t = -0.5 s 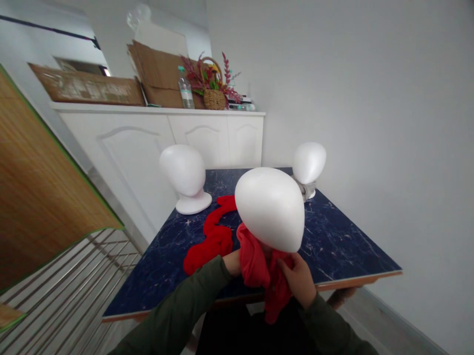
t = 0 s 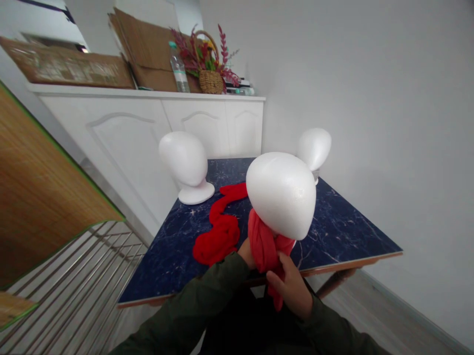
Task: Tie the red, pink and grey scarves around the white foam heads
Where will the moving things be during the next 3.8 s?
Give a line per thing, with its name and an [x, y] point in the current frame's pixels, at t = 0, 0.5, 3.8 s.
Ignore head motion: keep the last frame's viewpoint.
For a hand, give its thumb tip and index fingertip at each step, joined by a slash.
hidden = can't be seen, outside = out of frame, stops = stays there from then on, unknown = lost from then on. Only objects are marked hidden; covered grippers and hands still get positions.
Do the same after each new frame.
white foam head: [281, 199] [295, 198] [352, 173]
pink scarf: [267, 248] [281, 254] [324, 204]
red scarf: [220, 230] [220, 230] [249, 232]
left hand: [283, 242]/[286, 222] [267, 242]/[271, 239] [203, 193]/[174, 190]
right hand: [268, 273]/[269, 255] [287, 250]/[283, 243] [285, 198]/[281, 200]

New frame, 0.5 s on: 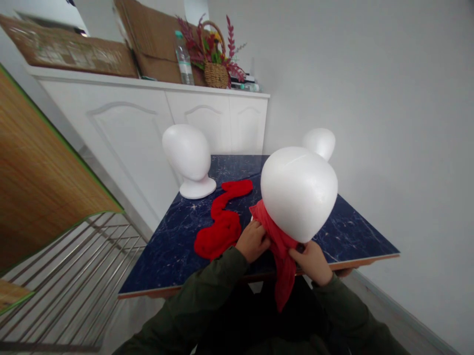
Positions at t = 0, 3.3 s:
white foam head: [298, 197] [355, 175]
pink scarf: [281, 251] [325, 204]
red scarf: [221, 226] [251, 228]
left hand: [269, 239]/[272, 236] [205, 188]/[176, 183]
right hand: [288, 248]/[284, 241] [287, 197]/[283, 199]

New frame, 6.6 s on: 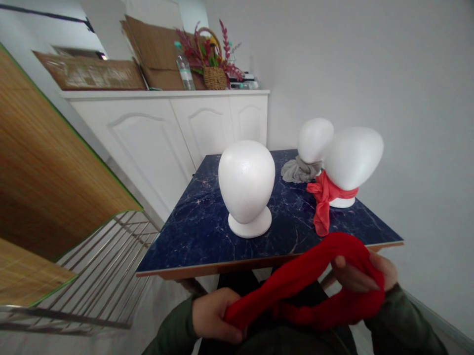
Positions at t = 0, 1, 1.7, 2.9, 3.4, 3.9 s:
white foam head: [247, 185] [247, 185] [247, 185] [279, 180] [371, 190] hidden
red scarf: [318, 271] [280, 232] [251, 247] [286, 239] [343, 241] hidden
left hand: [240, 351]/[240, 342] [196, 193]/[201, 196] [251, 255]/[257, 235] [274, 231]/[268, 211] [339, 239]/[330, 213] [285, 231]/[287, 222]
right hand: [370, 258]/[344, 270] [275, 206]/[280, 196] [255, 241]/[255, 243] [300, 220]/[293, 210] [364, 227]/[357, 221] unknown

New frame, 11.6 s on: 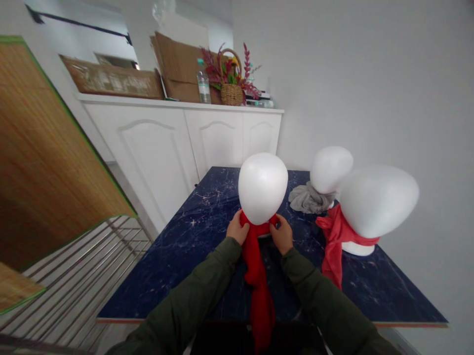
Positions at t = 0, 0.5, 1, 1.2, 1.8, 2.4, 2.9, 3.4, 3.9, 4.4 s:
white foam head: [263, 190] [263, 190] [263, 190] [263, 190] [262, 190] [259, 189] [201, 172] stops
red scarf: [255, 258] [244, 250] [257, 252] [258, 253] [277, 305] [268, 318] [264, 298] [281, 265] [254, 248] [236, 238]
left hand: [247, 224]/[246, 210] [207, 205]/[206, 202] [224, 221]/[220, 216] [233, 216]/[229, 211] [251, 231]/[244, 217] [259, 222]/[248, 206] [209, 197]/[206, 193] [215, 200]/[195, 194] [245, 218]/[251, 214] [248, 201]/[246, 197]
right hand: [271, 224]/[272, 215] [289, 220]/[290, 214] unknown

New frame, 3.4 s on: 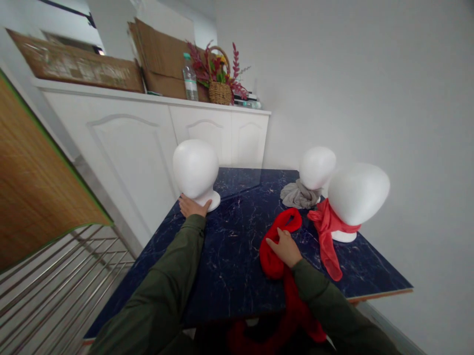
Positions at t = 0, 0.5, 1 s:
red scarf: [280, 258] [252, 246] [234, 237]
left hand: [209, 201]/[188, 196] [242, 217]/[247, 213] [242, 201]/[239, 196]
right hand: [267, 239]/[274, 229] [237, 225]/[234, 220] [240, 285]/[231, 263]

